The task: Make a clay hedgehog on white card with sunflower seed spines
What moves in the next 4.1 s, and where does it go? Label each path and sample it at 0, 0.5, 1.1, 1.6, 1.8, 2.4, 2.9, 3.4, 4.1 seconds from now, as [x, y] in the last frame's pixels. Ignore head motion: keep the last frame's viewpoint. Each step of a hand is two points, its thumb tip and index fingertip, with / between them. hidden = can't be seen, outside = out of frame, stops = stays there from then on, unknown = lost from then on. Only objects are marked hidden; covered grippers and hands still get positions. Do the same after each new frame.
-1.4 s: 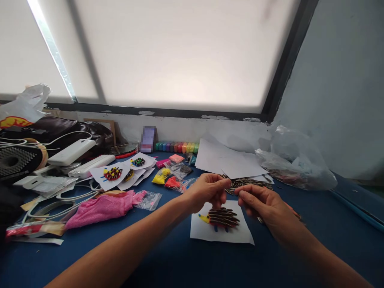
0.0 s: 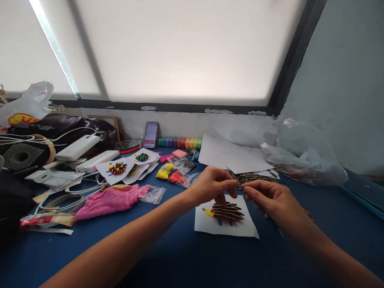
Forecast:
small piece of blue clay: [240, 192] hidden hidden hidden hidden [243, 188] [248, 184] [246, 185] hidden
left hand: [240, 183]/[238, 190] [252, 183]/[250, 201] [254, 189]/[242, 199] [239, 173]/[235, 184] [244, 176]/[238, 190] [245, 169]/[258, 196] [254, 185]/[258, 189] [244, 186]/[244, 179] [246, 191]/[239, 194]
right hand: [240, 185]/[240, 191] [237, 191]/[242, 198] [239, 191]/[241, 194] [243, 184]/[243, 191] [240, 186]/[244, 194] [240, 187]/[240, 182] [247, 186]/[243, 179] [248, 185]/[242, 183] [241, 190]/[235, 190]

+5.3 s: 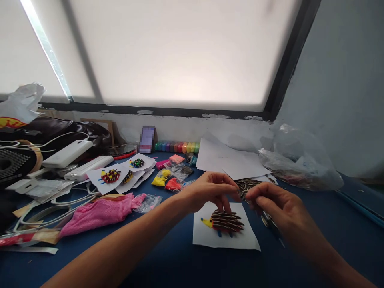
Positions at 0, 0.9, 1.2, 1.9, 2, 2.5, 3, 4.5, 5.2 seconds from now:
small piece of blue clay: hidden [241, 196] [241, 200] [236, 204] [235, 205] [232, 208] hidden hidden hidden
left hand: [244, 190]/[236, 190] [229, 177]/[225, 174] [224, 178]/[224, 172] [229, 177]/[220, 182] [229, 172]/[221, 184] [231, 175]/[227, 187] [236, 181]/[224, 189] [233, 182]/[225, 189] [247, 191]/[236, 213]
right hand: [252, 192]/[249, 199] [241, 195]/[240, 198] [240, 198]/[239, 198] [231, 208]/[231, 213] [230, 211]/[232, 220] [231, 209]/[230, 208] [230, 212]/[230, 221] [232, 209]/[229, 208] [233, 202]/[236, 204]

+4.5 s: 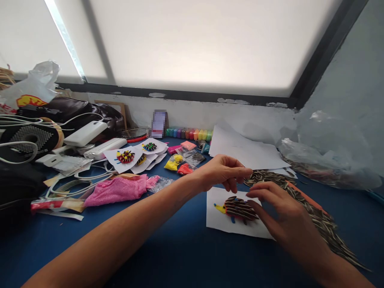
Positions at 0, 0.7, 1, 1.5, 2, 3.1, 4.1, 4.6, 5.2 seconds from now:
small piece of blue clay: hidden hidden [260, 191] hidden hidden [251, 227] [250, 210] [248, 211] hidden
left hand: [255, 172]/[246, 179] [273, 183]/[256, 204] [261, 167]/[249, 190] [257, 167]/[247, 189] [222, 177]/[225, 182] [225, 178]/[224, 182] stops
right hand: [251, 200]/[247, 198] [257, 192]/[258, 194] [259, 194]/[258, 199] [250, 209]/[251, 214] [253, 206]/[253, 213] [258, 223]/[255, 231] [255, 208]/[255, 216] [254, 209]/[249, 214] [254, 208]/[248, 212]

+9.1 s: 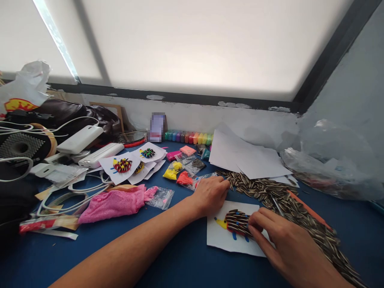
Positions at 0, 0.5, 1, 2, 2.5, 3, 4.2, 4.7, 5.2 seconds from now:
left hand: [226, 188]/[224, 192] [226, 188]/[224, 193] [226, 188]/[224, 193] [227, 185]/[226, 188] [242, 201]/[252, 205] [258, 210]/[256, 214] [253, 228]/[252, 226] [233, 188]/[234, 192] [228, 193]/[229, 198]
right hand: [250, 224]/[252, 234] [251, 221]/[252, 232] [253, 223]/[252, 231] [253, 223]/[253, 233] [258, 223]/[253, 230] [263, 208]/[256, 207] [265, 208]/[260, 207] [261, 217]/[263, 229] [253, 226]/[257, 235]

